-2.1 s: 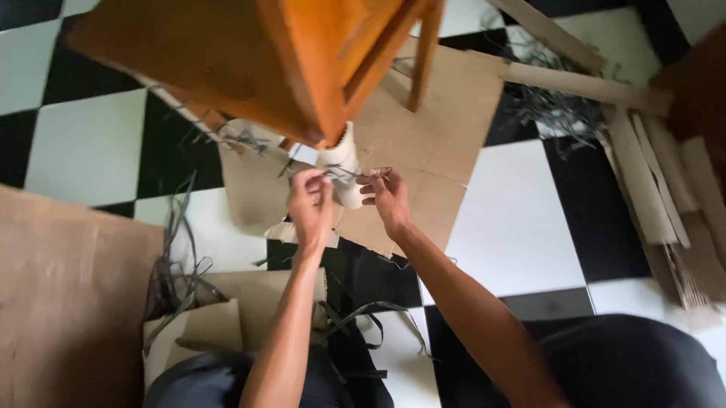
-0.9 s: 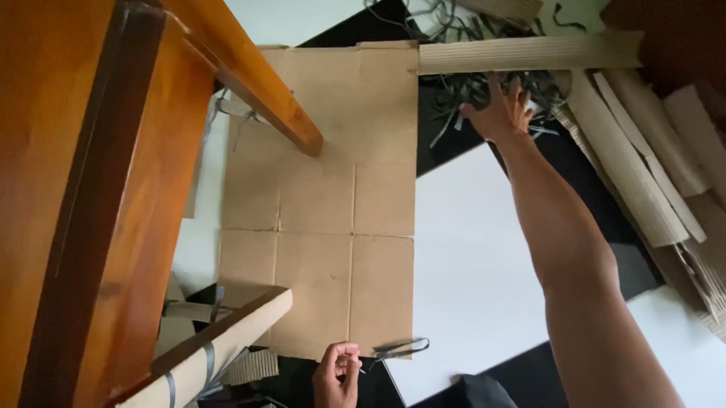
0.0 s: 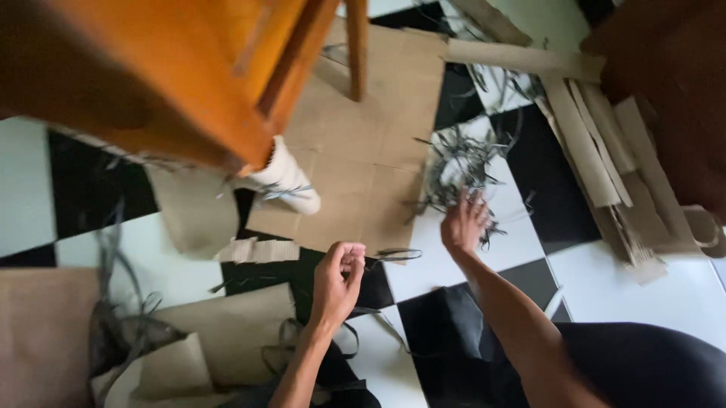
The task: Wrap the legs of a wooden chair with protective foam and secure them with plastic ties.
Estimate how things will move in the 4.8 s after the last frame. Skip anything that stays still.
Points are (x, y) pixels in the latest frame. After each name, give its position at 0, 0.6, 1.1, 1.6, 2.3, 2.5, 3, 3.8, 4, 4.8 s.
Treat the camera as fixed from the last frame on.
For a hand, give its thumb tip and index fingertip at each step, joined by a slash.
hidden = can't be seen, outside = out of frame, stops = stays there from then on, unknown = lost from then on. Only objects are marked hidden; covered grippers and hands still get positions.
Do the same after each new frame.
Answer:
tangled pile of grey plastic ties: (463, 168) (468, 182) stops
grey plastic tie: hidden (430, 167) (327, 157) (334, 97) hidden hidden hidden (290, 193) (295, 197) (295, 221)
grey plastic tie: hidden hidden (336, 180) (332, 173) (332, 173) (366, 191) (398, 191) stops
left hand: (359, 259)/(363, 249) (282, 276)/(283, 269) (262, 231)/(264, 227) (239, 178)/(243, 168) (263, 185)/(261, 183) (257, 181)/(260, 188) (264, 182)/(267, 180) (267, 214)/(272, 217) (278, 212)/(284, 220) (292, 202)/(293, 205)
right hand: (451, 216)/(464, 187) (420, 188)/(414, 184) (349, 169)/(338, 173) (339, 126)/(327, 125) (334, 210)/(323, 195) (393, 208)/(394, 201) (298, 164)/(289, 137) (317, 196)/(316, 193) (312, 206)/(312, 204) (297, 229)/(292, 233)

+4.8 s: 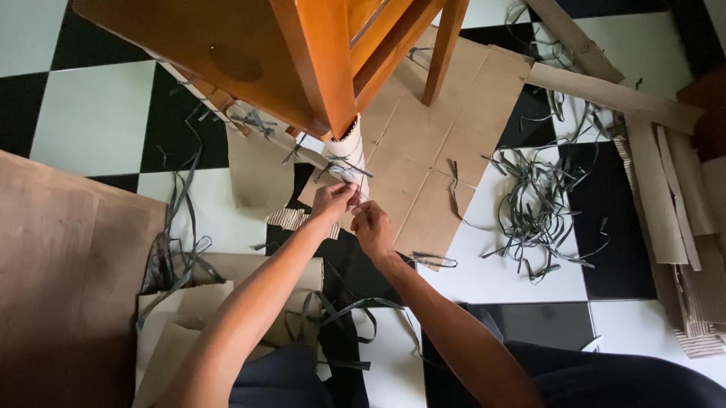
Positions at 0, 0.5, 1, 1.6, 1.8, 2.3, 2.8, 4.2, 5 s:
grey plastic tie: (357, 204) (357, 203) (354, 198) (363, 194) (365, 191) (369, 197) (366, 193) (366, 193) (355, 182)
left hand: (357, 186)/(357, 189) (358, 196)/(361, 196) (357, 192)/(356, 193) (363, 198)/(360, 195) (366, 198)/(363, 193) (362, 193)/(366, 200) (359, 194)/(365, 206) (363, 198)/(361, 202) (334, 190)/(339, 188)
right hand: (359, 211)/(354, 215) (366, 199)/(367, 203) (361, 207)/(357, 211) (370, 197)/(365, 202) (371, 190)/(363, 193) (379, 192)/(371, 195) (365, 191)/(361, 194) (368, 191)/(365, 196) (377, 178)/(375, 179)

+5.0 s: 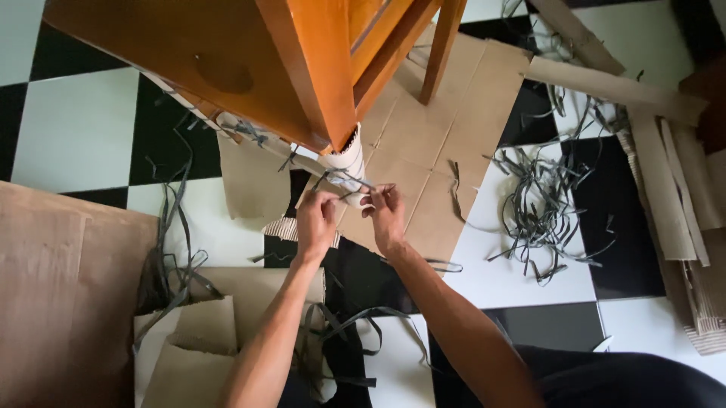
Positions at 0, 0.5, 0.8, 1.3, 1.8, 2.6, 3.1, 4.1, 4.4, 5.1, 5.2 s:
grey plastic tie: (456, 197) (456, 197) (456, 197) (456, 197) (454, 200) (398, 204) (351, 208) (351, 221) (347, 222) (352, 220) (354, 219)
left hand: (331, 202)/(336, 200) (323, 190)/(324, 192) (316, 195)/(320, 189) (294, 202)/(291, 199) (313, 216)/(308, 208) (335, 183)/(338, 169) (337, 219)/(341, 220) (360, 241)/(362, 244) (358, 233)/(356, 242) (354, 226)/(349, 229) (354, 223)/(350, 233)
right hand: (376, 189)/(374, 190) (376, 182)/(372, 178) (377, 177)/(377, 178) (434, 215)/(431, 210) (472, 232)/(471, 223) (374, 165)/(366, 165) (381, 205)/(378, 193) (355, 222)/(348, 217) (352, 230)/(344, 221) (360, 226)/(355, 220) (361, 226)/(357, 221)

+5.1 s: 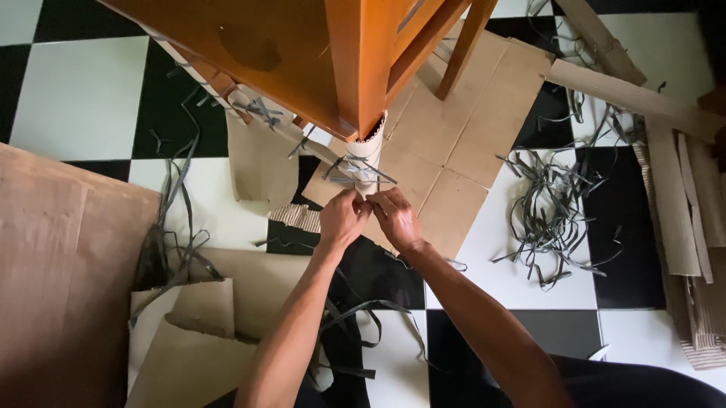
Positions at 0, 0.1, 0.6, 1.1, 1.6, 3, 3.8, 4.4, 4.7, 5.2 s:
left hand: (365, 204)/(360, 208) (365, 201)/(360, 211) (355, 198)/(356, 197) (331, 186)/(329, 188) (334, 186)/(334, 188) (334, 183)/(329, 183) (361, 189)/(360, 194) (360, 185)/(356, 188) stops
right hand: (372, 205)/(368, 198) (372, 205)/(369, 199) (372, 201)/(372, 204) (394, 185)/(399, 191) (370, 193)/(385, 178) (374, 187)/(379, 178) (369, 192)/(364, 199) (361, 197)/(359, 202) (362, 196)/(361, 201) (366, 193)/(364, 196)

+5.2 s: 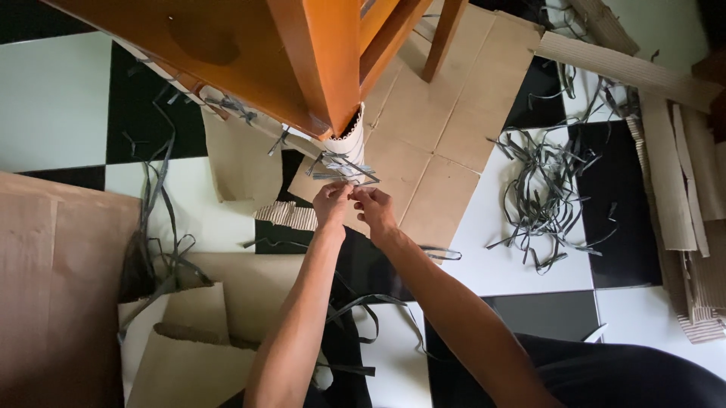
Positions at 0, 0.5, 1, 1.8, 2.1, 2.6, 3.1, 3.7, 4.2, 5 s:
tangled pile of grey plastic ties: (542, 190) (542, 190) (542, 190) (542, 190) (542, 190) (542, 190) (542, 190) (542, 190) (549, 193) (540, 209)
grey plastic tie: (354, 190) (353, 188) (354, 182) (356, 180) (357, 181) (356, 175) stops
left hand: (352, 184)/(345, 184) (353, 184)/(346, 183) (357, 185)/(352, 182) (346, 181)/(345, 183) (343, 183)/(341, 183) (341, 186)/(340, 186) (351, 210)/(346, 206) (351, 212)/(348, 209) (358, 212)/(354, 209) (321, 212)/(330, 215)
right hand: (357, 189)/(355, 192) (364, 180)/(354, 185) (360, 175)/(354, 182) (370, 175)/(364, 179) (375, 175)/(368, 180) (395, 194)/(390, 196) (477, 217)/(477, 207) (489, 217)/(500, 206) (473, 212)/(483, 201) (362, 254)/(363, 254)

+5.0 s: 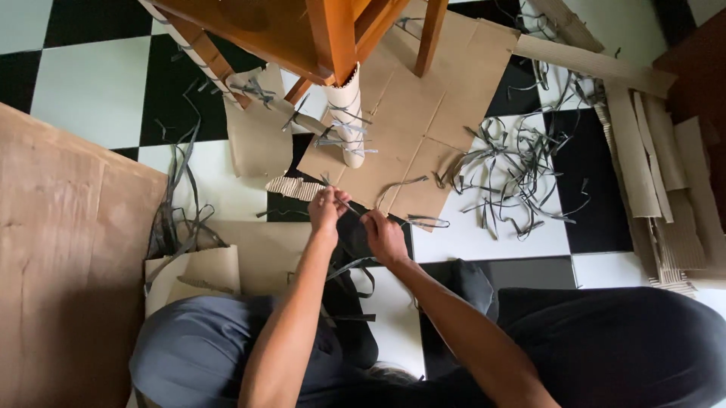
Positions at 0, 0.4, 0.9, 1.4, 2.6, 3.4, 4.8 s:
grey plastic tie: (347, 205) (349, 200) (342, 216) (339, 226) (354, 227) (330, 217) (329, 219)
curved grey plastic tie: (397, 185) (397, 185) (397, 185) (401, 180) (466, 209) stops
left hand: (328, 186)/(336, 190) (309, 180)/(317, 183) (319, 195)/(323, 197) (326, 211)/(330, 211) (343, 210)/(345, 209) (315, 206)/(320, 207) (299, 205)/(303, 205)
right hand: (363, 219)/(365, 221) (392, 207)/(393, 213) (409, 223)/(405, 214) (362, 219)/(367, 204) (388, 218)/(385, 204) (347, 225)/(351, 230) (353, 226)/(356, 231)

